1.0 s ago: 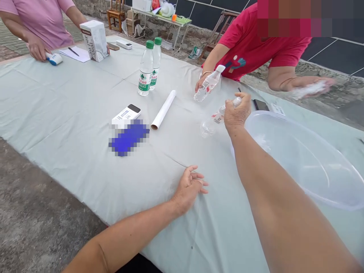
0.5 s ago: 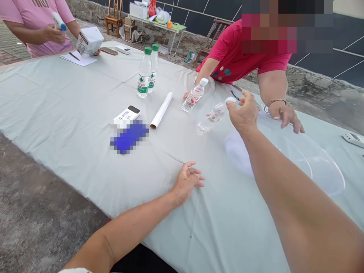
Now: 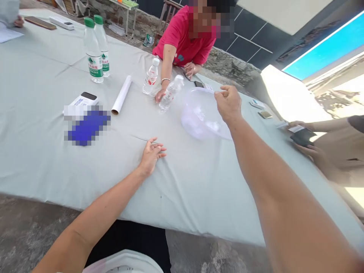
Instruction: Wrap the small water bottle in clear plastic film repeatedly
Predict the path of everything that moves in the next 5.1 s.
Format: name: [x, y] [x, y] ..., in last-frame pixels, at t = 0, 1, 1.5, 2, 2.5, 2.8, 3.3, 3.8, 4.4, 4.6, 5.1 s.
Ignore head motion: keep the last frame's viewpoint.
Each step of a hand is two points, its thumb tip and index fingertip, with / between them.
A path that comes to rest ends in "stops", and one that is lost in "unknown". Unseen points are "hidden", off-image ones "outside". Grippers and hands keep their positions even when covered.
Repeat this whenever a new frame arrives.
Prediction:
sheet of clear plastic film: [212, 127] [181, 141] [161, 151] [172, 156] [171, 160] [170, 158] [171, 165] [175, 180] [164, 165] [161, 164] [160, 164]
left hand: [162, 146]/[157, 138] [162, 146]/[159, 141] [163, 141]/[161, 143] [173, 150]/[174, 148] [167, 150]/[162, 148] [156, 142]/[151, 140] [136, 130]/[139, 126] [164, 156]/[162, 154] [133, 130]/[131, 124] [165, 143]/[171, 139] [144, 171]/[147, 147]

